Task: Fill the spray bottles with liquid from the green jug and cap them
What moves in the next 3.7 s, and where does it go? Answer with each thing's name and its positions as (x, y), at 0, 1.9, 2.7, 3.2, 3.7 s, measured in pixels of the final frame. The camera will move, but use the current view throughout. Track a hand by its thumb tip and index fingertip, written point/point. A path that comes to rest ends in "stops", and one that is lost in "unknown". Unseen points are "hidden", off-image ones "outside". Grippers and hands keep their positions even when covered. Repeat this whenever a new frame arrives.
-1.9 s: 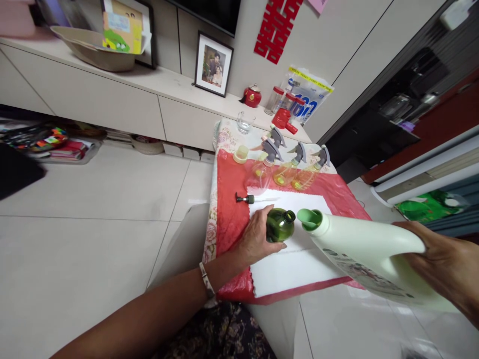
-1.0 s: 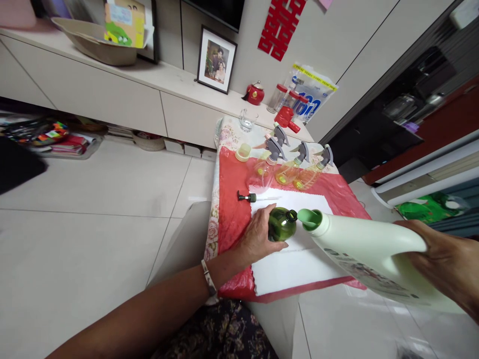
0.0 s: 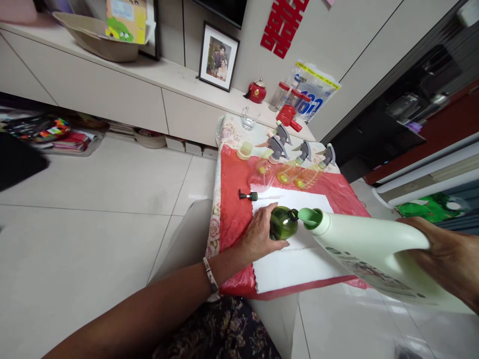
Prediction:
right hand: (405, 245)/(396, 231) (409, 239)/(403, 225) stops

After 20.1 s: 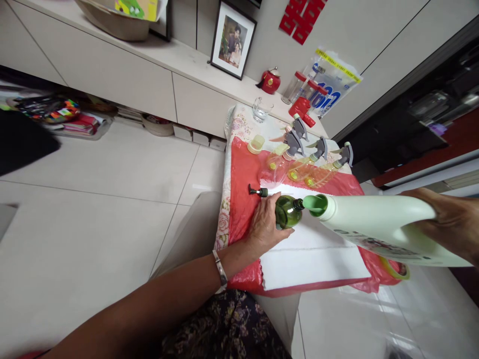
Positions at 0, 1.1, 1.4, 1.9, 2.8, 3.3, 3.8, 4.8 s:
pale green detergent jug: (385, 225) (386, 226) (386, 226) (386, 225) (387, 226) (387, 226) (387, 226) (376, 227)
right hand: (411, 221)/(403, 205) (413, 220)/(403, 204) (412, 220)/(402, 205) (413, 221)/(403, 205) (413, 220)/(403, 203) (413, 221)/(403, 204) (414, 222)/(402, 203) (406, 222)/(392, 204)

